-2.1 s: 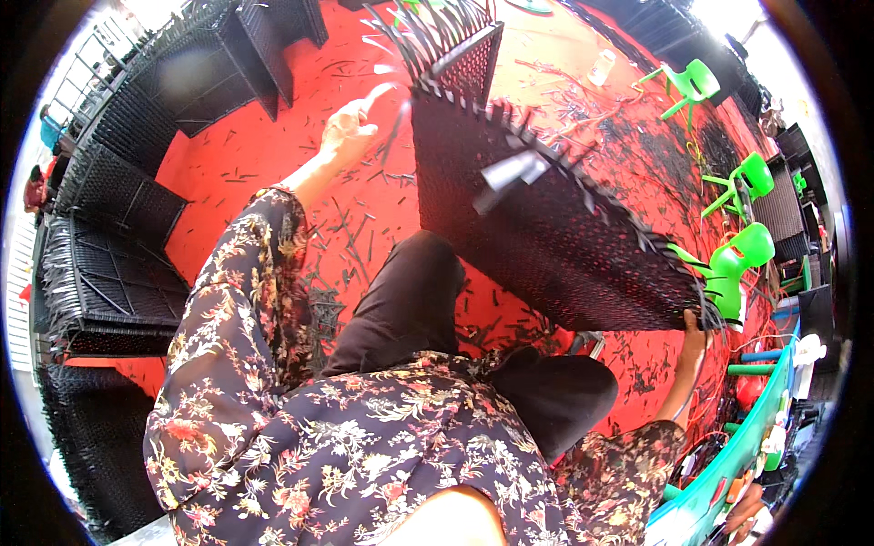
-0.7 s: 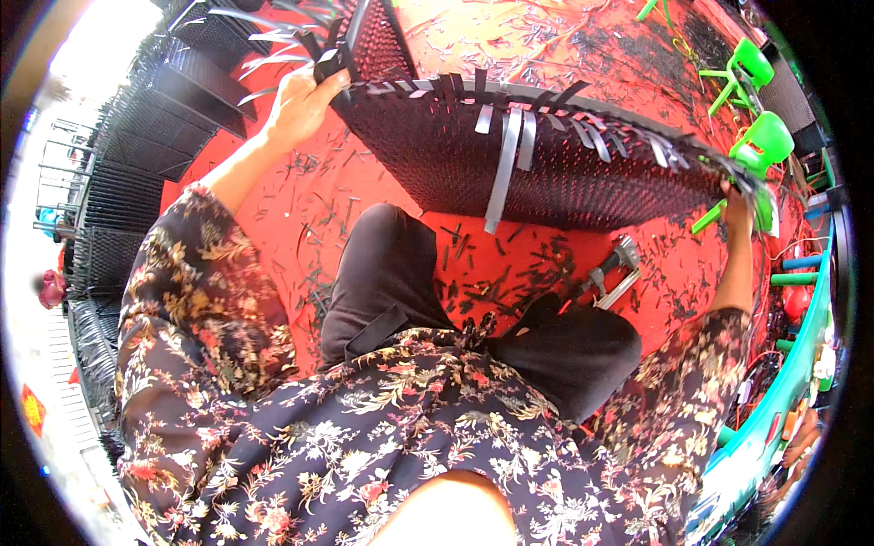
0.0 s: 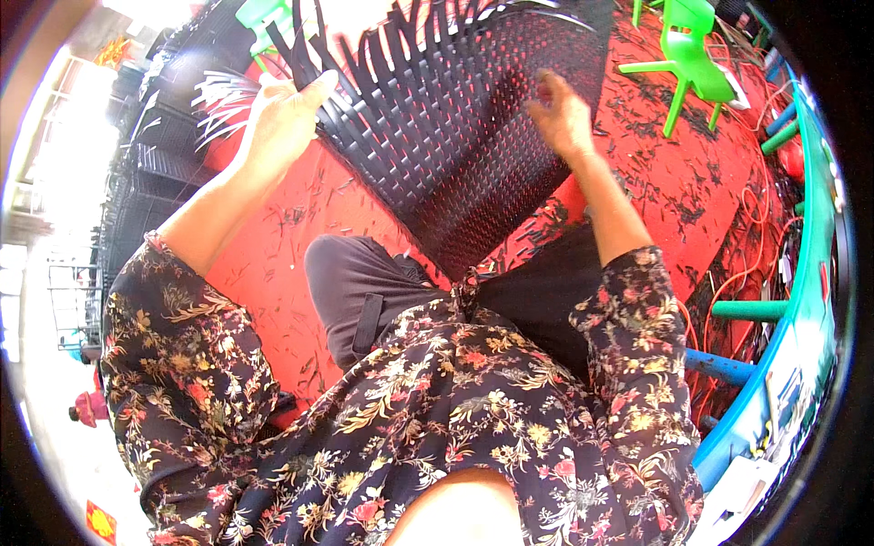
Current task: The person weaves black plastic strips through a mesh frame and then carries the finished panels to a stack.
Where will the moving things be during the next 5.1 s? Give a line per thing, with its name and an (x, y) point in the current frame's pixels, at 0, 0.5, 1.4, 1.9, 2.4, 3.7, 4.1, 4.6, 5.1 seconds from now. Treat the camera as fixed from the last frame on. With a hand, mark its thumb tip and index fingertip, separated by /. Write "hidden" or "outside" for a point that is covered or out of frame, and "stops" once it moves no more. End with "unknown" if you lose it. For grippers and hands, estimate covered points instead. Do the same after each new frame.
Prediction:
black woven L-shaped panel: (444, 136) (464, 133) (460, 135) (466, 129) (470, 133) (447, 180) (457, 181) (441, 188) (273, 86)
left hand: (333, 77)/(313, 120) (345, 70)/(339, 99) (353, 66)/(355, 72) (356, 45)/(356, 47) (354, 45)/(351, 41) (395, 217)/(369, 188) (405, 252)/(395, 220) (370, 272)/(371, 241) (203, 158)/(207, 145)
right hand: (529, 103)/(539, 71) (455, 213)/(460, 191) (448, 201)/(447, 177) (446, 209)/(447, 178) (447, 210)/(449, 176) (603, 78)/(590, 23) (547, 87)/(535, 82) (530, 94)/(524, 93) outside

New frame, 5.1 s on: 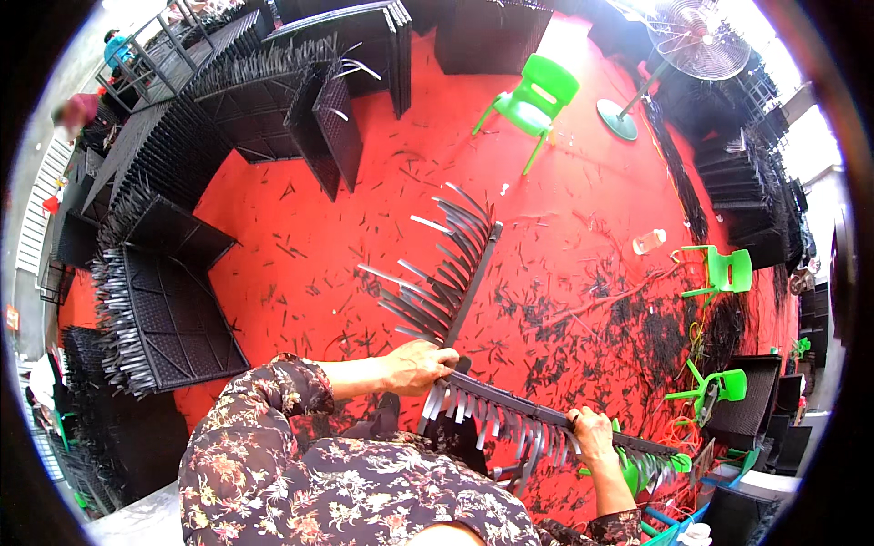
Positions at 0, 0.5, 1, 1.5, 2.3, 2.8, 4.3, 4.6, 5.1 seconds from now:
black woven L-shaped panel: (498, 403) (514, 296) (528, 269) (585, 298) (599, 261) (599, 255) (515, 189) (500, 132) (477, 64)
left hand: (433, 376)/(444, 372) (476, 274)/(479, 270) (557, 311)/(551, 310) (537, 355)/(544, 326) (508, 307)/(499, 259) (506, 300)/(501, 254) (294, 296)/(288, 289) (290, 243)/(284, 237) (344, 157)/(338, 154)
right hand: (570, 425)/(572, 422) (581, 340)/(582, 334) (611, 366)/(615, 362) (660, 362)/(662, 357) (704, 316)/(706, 312) (702, 301)/(703, 297) (603, 214)/(609, 206) (580, 150)/(584, 145) (545, 76)/(542, 74)

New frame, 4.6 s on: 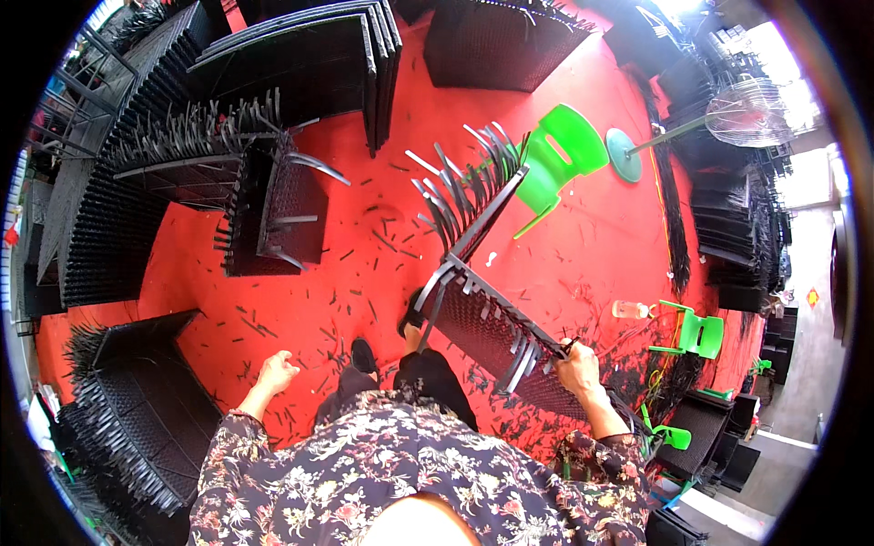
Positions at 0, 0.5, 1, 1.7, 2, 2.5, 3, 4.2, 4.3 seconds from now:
black woven L-shaped panel: (492, 314) (489, 214) (486, 112) outside outside (496, 68) (485, 37) (502, 57) (502, 56)
black woven L-shaped panel: (498, 45) (498, 45) (498, 45) (498, 45) (498, 45) (498, 45) (498, 45) (492, 90) (492, 89)
left hand: (296, 371)/(286, 355) (343, 309)/(334, 292) (403, 182)/(400, 173) (441, 41)/(428, 35) (445, 37)/(430, 28) (428, 52)/(415, 52) (447, 4)/(442, 11) (441, 36)/(426, 31) (443, 37)/(428, 31)
right hand: (553, 358)/(559, 349) (554, 257)/(552, 245) (558, 133)/(553, 125) outside outside (544, 66)/(543, 65) (529, 58)/(527, 54) (528, 54)/(526, 45) (529, 55)/(528, 46)

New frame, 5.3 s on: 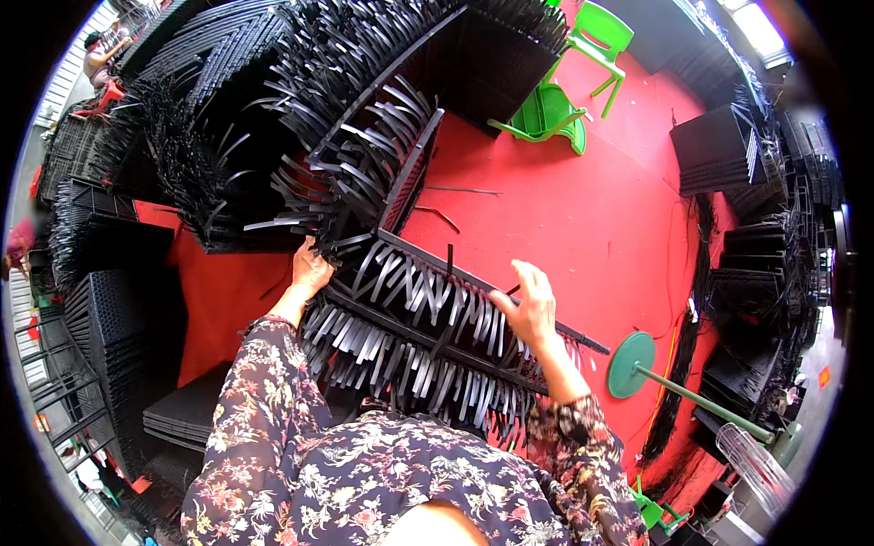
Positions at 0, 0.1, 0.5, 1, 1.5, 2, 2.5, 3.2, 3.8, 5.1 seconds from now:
black woven L-shaped panel: (403, 362) (405, 375) (410, 349) (433, 301) (484, 231) (534, 208) (499, 201) (444, 211) (444, 211) hidden
black woven L-shaped panel: (417, 334) (417, 347) (428, 326) (449, 279) (499, 210) (557, 178) (514, 164) hidden hidden hidden
black woven L-shaped panel: (444, 273) (444, 273) (451, 298) (459, 256) (513, 186) (569, 156) (519, 143) hidden hidden hidden
left hand: (335, 258)/(334, 246) (338, 260)/(337, 248) (376, 256)/(369, 233) (446, 212)/(440, 183) (394, 266)/(385, 233) (415, 331)/(400, 315) (353, 417)/(326, 357) outside outside (404, 494)/(411, 490)
right hand: (490, 298)/(509, 268) (483, 290)/(500, 265) (475, 328)/(490, 306) (479, 328)/(494, 307) (532, 273)/(548, 249) (596, 240)/(606, 231) (562, 221)/(568, 213) (431, 260)/(412, 243) (348, 252)/(330, 245) (323, 453)/(323, 440)

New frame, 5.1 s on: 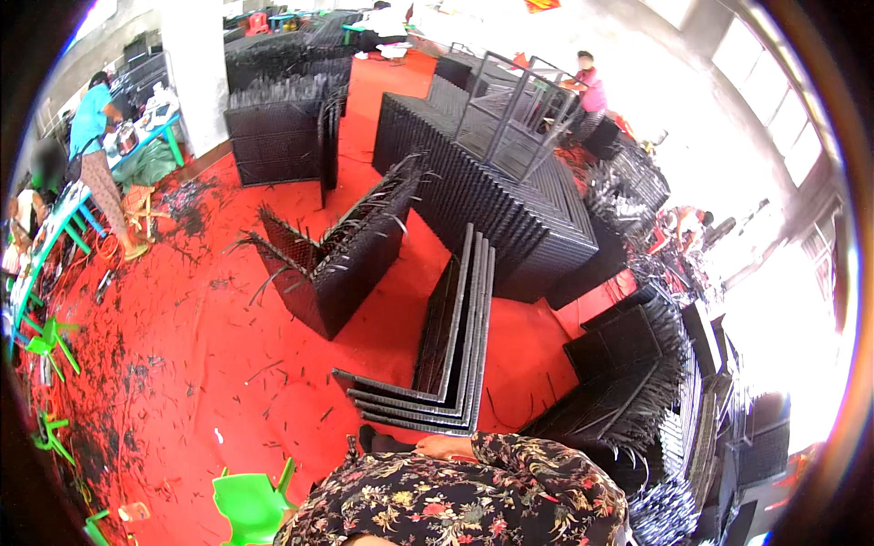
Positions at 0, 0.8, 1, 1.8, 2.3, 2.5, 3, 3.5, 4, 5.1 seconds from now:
left hand: (297, 492)/(294, 496) (226, 445)/(228, 445) (209, 429)/(207, 435) (153, 350)/(154, 351) (144, 248)/(143, 251) (147, 264)/(148, 265) (151, 214)/(149, 218) (181, 178)/(181, 180) (235, 118)/(234, 122) (224, 108)/(223, 105)
right hand: (412, 460)/(415, 457) (339, 423)/(343, 426) (294, 388)/(302, 390) (150, 67)/(126, 72) (133, 64)/(127, 62) (151, 71)/(149, 68) (265, 222)/(271, 224) (276, 192)/(284, 192) (295, 168)/(302, 170) (328, 127)/(334, 129)

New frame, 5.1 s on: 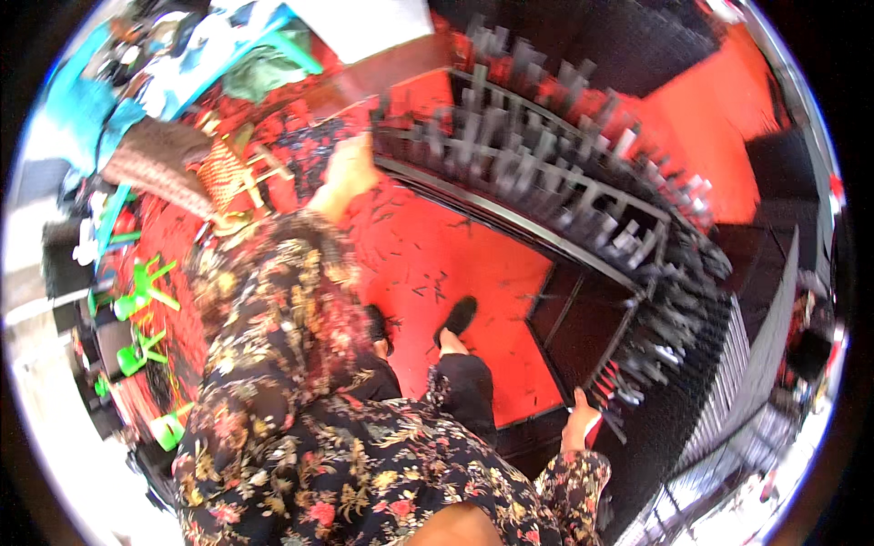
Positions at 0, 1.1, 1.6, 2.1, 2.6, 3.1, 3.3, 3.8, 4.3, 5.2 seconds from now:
black woven L-shaped panel: (533, 246) (408, 220) (330, 227) (305, 232) (316, 263) (326, 293) (330, 309) (330, 337) (323, 334) (310, 342)
left hand: (370, 162)/(369, 145) (261, 300)/(243, 294) (373, 312)/(362, 304) (388, 348)/(387, 342) (377, 394)/(380, 397) (361, 436)/(362, 440) (370, 451)/(370, 455) (358, 432)/(350, 428) (335, 402)/(342, 399) (317, 411)/(313, 404)
right hand: (578, 390)/(586, 389) (526, 303)/(534, 300) (431, 345)/(433, 337) (551, 282)/(547, 263) (542, 300)/(537, 279) (512, 314)/(506, 292) (525, 309)/(519, 289) (539, 252)/(532, 233) (556, 216)/(553, 200) (346, 170)/(344, 160)

